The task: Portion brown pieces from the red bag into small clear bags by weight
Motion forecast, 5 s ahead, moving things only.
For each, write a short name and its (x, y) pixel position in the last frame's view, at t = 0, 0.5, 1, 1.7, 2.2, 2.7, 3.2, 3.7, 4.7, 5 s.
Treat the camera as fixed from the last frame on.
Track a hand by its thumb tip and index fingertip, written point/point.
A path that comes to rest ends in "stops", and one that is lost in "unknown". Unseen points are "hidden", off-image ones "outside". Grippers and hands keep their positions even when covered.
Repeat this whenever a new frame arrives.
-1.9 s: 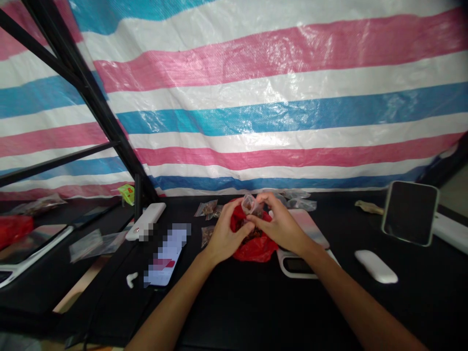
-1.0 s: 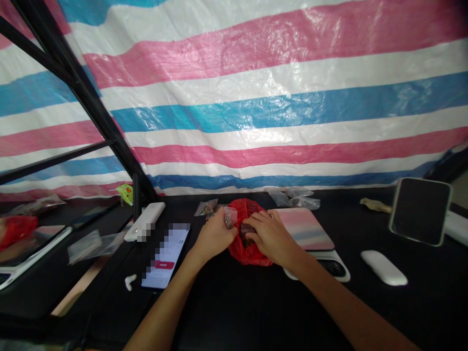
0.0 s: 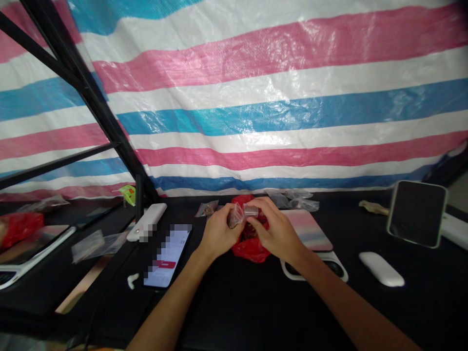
small clear zip bag: (235, 219) (239, 223) (228, 215) (271, 199) (299, 223) (302, 226) (299, 221) (267, 216) stops
small clear scoop cup: (251, 211) (247, 212) (247, 223) stops
left hand: (243, 220)/(241, 212) (250, 224)/(244, 218) (238, 211)/(231, 210) (250, 225)/(246, 211) (235, 216)/(236, 224) (226, 208)/(229, 218) stops
right hand: (252, 217)/(246, 207) (255, 218)/(243, 212) (249, 223)/(246, 211) (276, 198)/(274, 186) (298, 210)/(279, 197) (301, 221)/(281, 199) (295, 231)/(289, 211) (266, 221)/(256, 210) (263, 215)/(254, 203) (263, 213)/(254, 203)

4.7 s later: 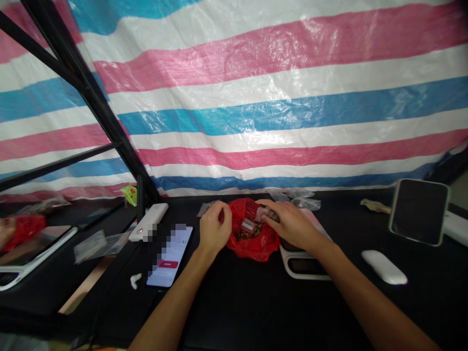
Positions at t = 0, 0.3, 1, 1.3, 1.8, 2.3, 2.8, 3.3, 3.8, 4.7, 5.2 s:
small clear zip bag: (268, 214) (267, 212) (290, 212) (292, 213) (291, 209) (291, 206) (289, 209) (275, 204) (266, 212) (283, 215) (287, 213)
left hand: (226, 206)/(230, 215) (227, 206)/(230, 216) (245, 221)/(248, 225) (235, 211)/(238, 219) (227, 208)/(231, 216) (239, 216)/(242, 224) (235, 213)/(238, 221) (232, 211)/(235, 219) (231, 211)/(234, 218) (231, 210)/(234, 219) (239, 216)/(241, 224)
right hand: (265, 214)/(255, 203) (265, 212)/(255, 202) (301, 199)/(284, 195) (304, 202)/(288, 196) (292, 213)/(278, 197) (295, 213)/(279, 197) (292, 213)/(279, 201) (281, 207)/(267, 193) (265, 215)/(254, 199) (290, 214)/(273, 209) (298, 209)/(280, 201)

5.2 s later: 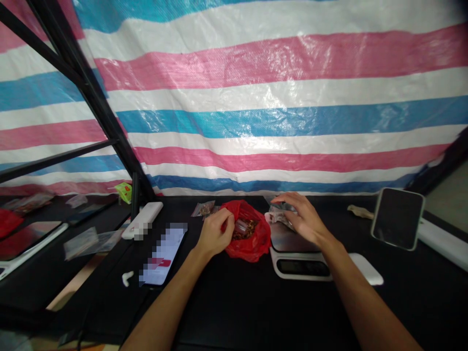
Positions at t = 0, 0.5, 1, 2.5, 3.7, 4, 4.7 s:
small clear zip bag: (279, 215) (279, 213) (279, 205) (246, 222) (246, 225) (247, 225) hidden
left hand: (232, 217)/(234, 225) (231, 216)/(232, 224) (239, 220)/(241, 224) (244, 215)/(242, 214) (245, 216)/(246, 217) (245, 217)/(248, 220) (201, 201)/(192, 194)
right hand: (289, 212)/(273, 203) (286, 221)/(268, 204) (279, 210)/(270, 194) (252, 213)/(253, 218) (250, 215)/(249, 219) (249, 216)/(247, 219) (244, 226)/(242, 223)

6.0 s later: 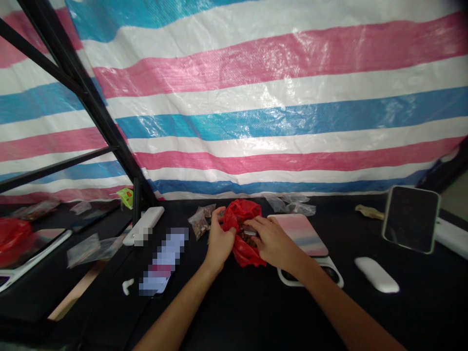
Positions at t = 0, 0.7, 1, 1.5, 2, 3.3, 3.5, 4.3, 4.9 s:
small clear scoop cup: (249, 232) (249, 234) (248, 232) (245, 226) (269, 204) (270, 203) (265, 208) (261, 208) (251, 213)
small clear zip bag: hidden hidden hidden hidden hidden (256, 212) (250, 212) (243, 208) (244, 216)
left hand: (234, 229)/(225, 209) (235, 230)/(233, 208) (233, 225)/(232, 209) (229, 219)/(226, 208) (227, 215)/(232, 207) (252, 207)/(255, 212) (245, 205)/(246, 209) (248, 207)/(244, 198) (250, 218)/(251, 202)
right hand: (254, 237)/(242, 227) (260, 241)/(243, 234) (258, 241)/(244, 232) (254, 235)/(245, 223) (271, 210)/(269, 198) (271, 213)/(272, 197) (264, 216)/(266, 200) (258, 217)/(263, 199) (258, 219)/(245, 205)

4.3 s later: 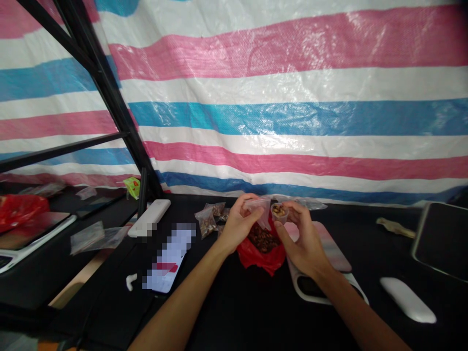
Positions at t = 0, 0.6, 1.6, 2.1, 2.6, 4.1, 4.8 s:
small clear scoop cup: (279, 213) (268, 217) (276, 213) (263, 233) (262, 232) (263, 221) (268, 228)
small clear zip bag: (259, 211) (258, 219) (242, 205) (247, 219) (241, 215) (253, 223) (253, 223)
red plastic bag of brown pieces: (261, 245) (261, 245) (261, 245) (261, 245) (259, 234) (266, 240) (266, 240)
left hand: (266, 210)/(260, 200) (265, 222)/(267, 204) (249, 201)/(245, 197) (254, 225)/(248, 221) (251, 224)/(251, 216) (264, 228)/(263, 223) (256, 232)/(254, 223)
right hand: (276, 223)/(283, 203) (276, 224)/(263, 207) (281, 221)/(273, 210) (272, 237)/(260, 231) (269, 236)/(259, 229) (265, 226)/(260, 214) (271, 231)/(266, 225)

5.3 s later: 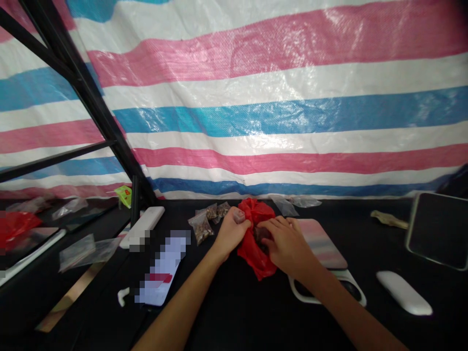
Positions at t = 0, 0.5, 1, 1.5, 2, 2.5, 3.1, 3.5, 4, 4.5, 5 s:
small clear scoop cup: (263, 233) (260, 218) (263, 216) (260, 240) (261, 237) (260, 218) (264, 213) (265, 225) (263, 232) stops
small clear zip bag: (239, 216) (248, 222) (237, 214) (241, 224) (233, 220) (244, 222) (246, 221) (235, 213) (237, 217) (236, 214) (233, 211)
left hand: (249, 222)/(244, 218) (252, 224)/(253, 221) (241, 215)/(239, 216) (252, 237)/(256, 233) (246, 228)/(245, 227) (251, 225)/(251, 224) (256, 226)/(252, 223) (244, 214)/(239, 215) (244, 228)/(243, 220) (246, 227)/(242, 219) (243, 223)/(238, 215)
right hand: (267, 236)/(257, 231) (263, 225)/(256, 213) (269, 222)/(261, 210) (269, 244)/(260, 239) (265, 244)/(257, 238) (263, 225)/(258, 214) (268, 220)/(263, 206) (272, 231)/(262, 221) (268, 238)/(263, 230) stops

